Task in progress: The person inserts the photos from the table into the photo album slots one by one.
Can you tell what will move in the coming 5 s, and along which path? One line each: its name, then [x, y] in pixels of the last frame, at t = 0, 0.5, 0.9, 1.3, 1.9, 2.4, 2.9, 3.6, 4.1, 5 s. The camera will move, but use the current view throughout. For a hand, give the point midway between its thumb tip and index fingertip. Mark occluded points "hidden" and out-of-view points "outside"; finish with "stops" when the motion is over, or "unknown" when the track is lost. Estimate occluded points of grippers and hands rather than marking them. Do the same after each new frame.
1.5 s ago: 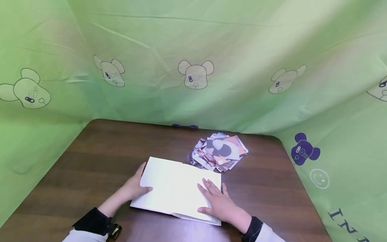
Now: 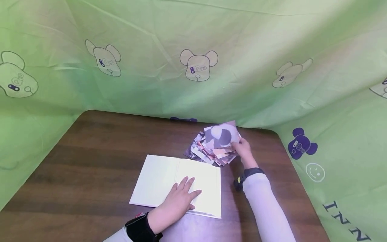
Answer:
photo with grey and white round shapes: [221, 135] [213, 138] [211, 141] [211, 142] [202, 144] stops
left hand: [198, 204] [199, 199] [199, 197] [199, 197] [200, 198] [201, 199] [201, 198] [202, 196] [205, 196] [203, 199]
right hand: [234, 144] [225, 143] [222, 144] [222, 145] [214, 143] [207, 149] [208, 145] stops

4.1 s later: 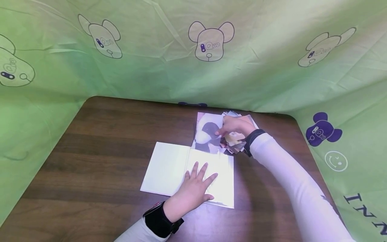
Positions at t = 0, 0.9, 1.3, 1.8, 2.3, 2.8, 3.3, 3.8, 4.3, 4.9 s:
photo with grey and white round shapes: [209, 133] [209, 132] [206, 132] [210, 136] [207, 139] [205, 150] [203, 162] [202, 168] [202, 176] [202, 177]
right hand: [220, 136] [220, 134] [217, 135] [221, 138] [212, 128] [209, 133] [208, 144] [207, 148] [207, 155] [214, 156]

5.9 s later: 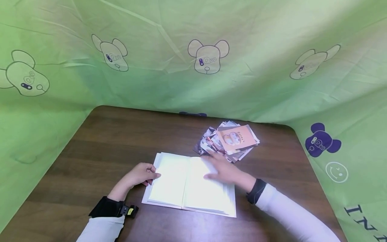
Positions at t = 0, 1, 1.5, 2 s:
pink cartoon hamster photo: [236, 138] [234, 138] [234, 138] [220, 141]
left hand: [157, 180] [175, 182] [183, 194] [192, 176]
right hand: [206, 166] [251, 139] [252, 138] [241, 132]

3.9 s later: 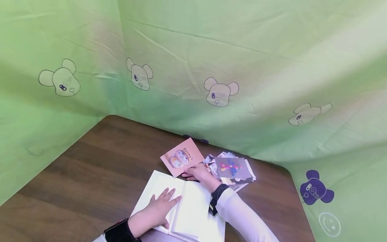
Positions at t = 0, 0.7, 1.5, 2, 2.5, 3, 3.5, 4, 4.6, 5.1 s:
pink cartoon hamster photo: [182, 157] [183, 158] [183, 157] [183, 157] [178, 163] [176, 167] [174, 174] [169, 185] [164, 195] [164, 199]
left hand: [173, 217] [174, 218] [173, 217] [173, 217] [173, 217] [172, 220] [168, 225] stops
right hand: [183, 172] [184, 173] [183, 173] [183, 173] [185, 180] [185, 156] [185, 161] [182, 171] [178, 182] [178, 183]

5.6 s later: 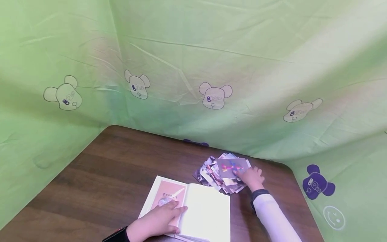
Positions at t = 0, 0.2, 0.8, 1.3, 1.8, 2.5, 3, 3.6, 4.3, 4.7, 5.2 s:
grey photo with colorful toy plane: [233, 168] [232, 168] [227, 165] [218, 162] [215, 163] [216, 164] [216, 164] [214, 167] [205, 173] stops
left hand: [183, 226] [187, 226] [205, 229] [208, 231] stops

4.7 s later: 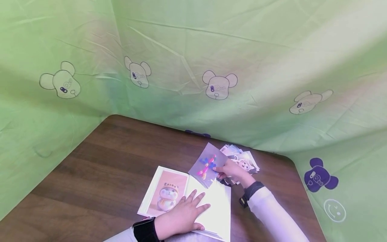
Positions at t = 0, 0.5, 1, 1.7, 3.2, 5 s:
grey photo with colorful toy plane: [208, 165] [206, 166] [204, 172] [201, 187] [198, 202] hidden
right hand: [215, 173] [215, 171] [215, 156] [210, 169] [231, 166] unknown

